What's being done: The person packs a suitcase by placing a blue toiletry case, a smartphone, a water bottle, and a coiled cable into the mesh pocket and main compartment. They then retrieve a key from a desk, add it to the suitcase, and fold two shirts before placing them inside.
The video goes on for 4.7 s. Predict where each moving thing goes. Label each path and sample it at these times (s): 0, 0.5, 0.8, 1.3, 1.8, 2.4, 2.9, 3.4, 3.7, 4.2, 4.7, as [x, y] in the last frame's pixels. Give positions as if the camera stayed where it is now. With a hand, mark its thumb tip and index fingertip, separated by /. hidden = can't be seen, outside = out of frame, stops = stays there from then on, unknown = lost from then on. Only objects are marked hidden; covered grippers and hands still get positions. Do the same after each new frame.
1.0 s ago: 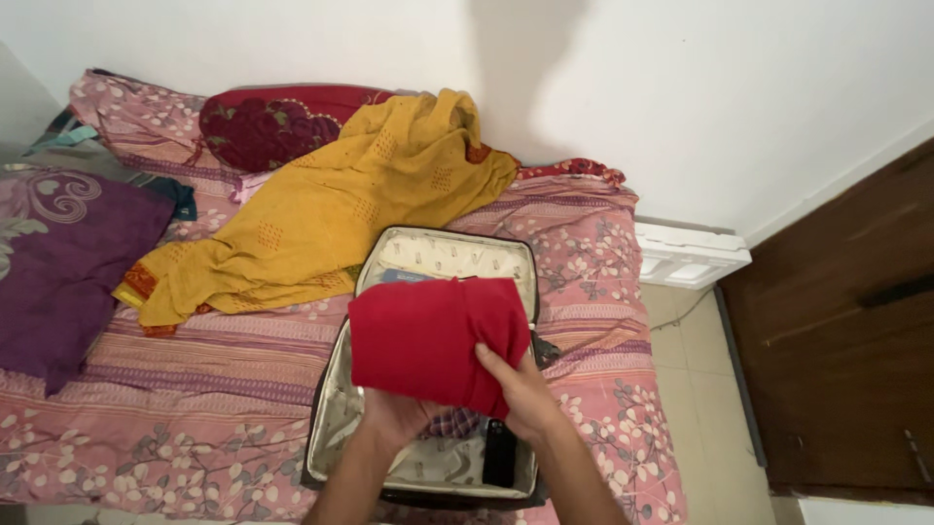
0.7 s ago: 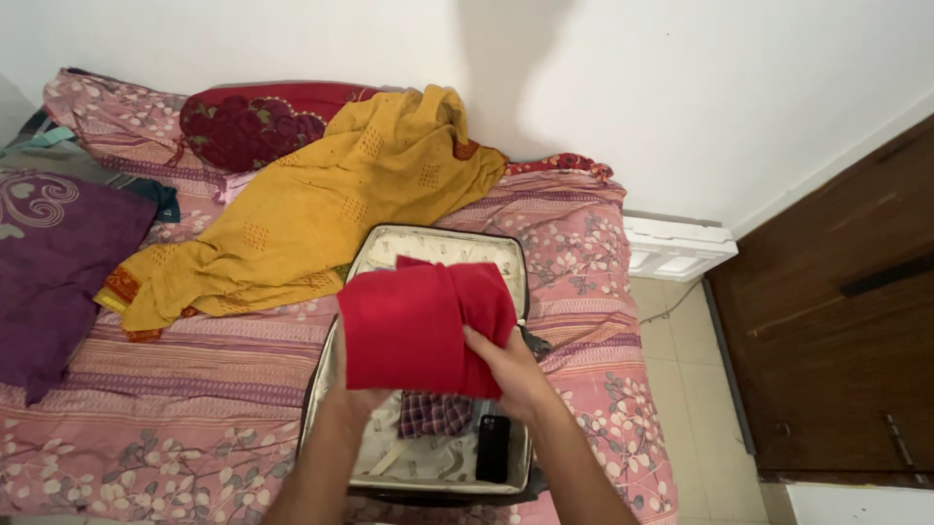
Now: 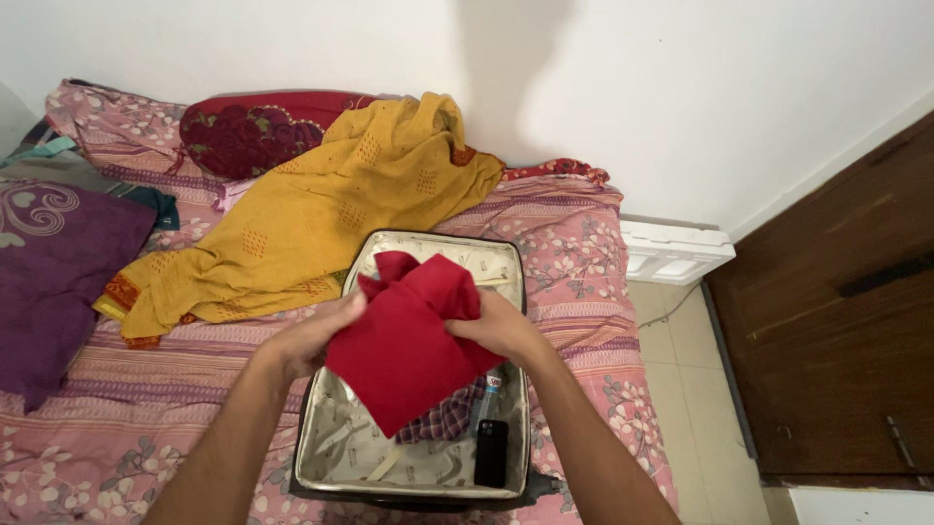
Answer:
folded red shirt: [412, 338] [405, 316] [419, 350] [424, 372] [442, 399] [460, 382] [470, 379] [472, 370] stops
left hand: [365, 295]/[376, 302] [379, 322]/[373, 298] [398, 355]/[393, 327] [400, 352]/[394, 335] [429, 384]/[420, 369] [454, 374]/[444, 360] [464, 373]/[442, 354] [465, 368]/[445, 348] [465, 365]/[446, 337] [474, 387]/[471, 353] [476, 383]/[471, 351]
right hand: [447, 327]/[444, 311] [455, 289]/[515, 256] [449, 333]/[449, 315] [445, 348]/[460, 317] [468, 391]/[480, 367] [485, 384]/[508, 365] [488, 385]/[516, 364] [482, 383]/[512, 355] [482, 381]/[506, 359] [464, 409]/[482, 367] [465, 404]/[481, 366]

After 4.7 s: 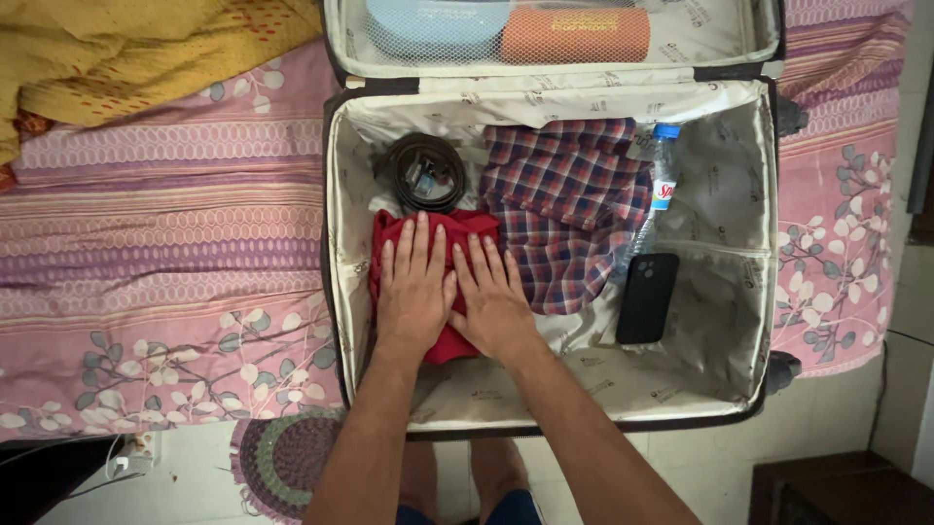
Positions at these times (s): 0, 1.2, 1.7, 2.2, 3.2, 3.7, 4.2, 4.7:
folded red shirt: [435, 277] [277, 466] [277, 466] [277, 466] hidden hidden hidden hidden
left hand: [454, 275]/[438, 225] [404, 405]/[387, 365] [414, 407]/[405, 354] outside/[786, 464] outside outside unknown
right hand: [444, 309]/[458, 245] [467, 426]/[481, 359] [442, 470]/[471, 408] outside outside outside unknown

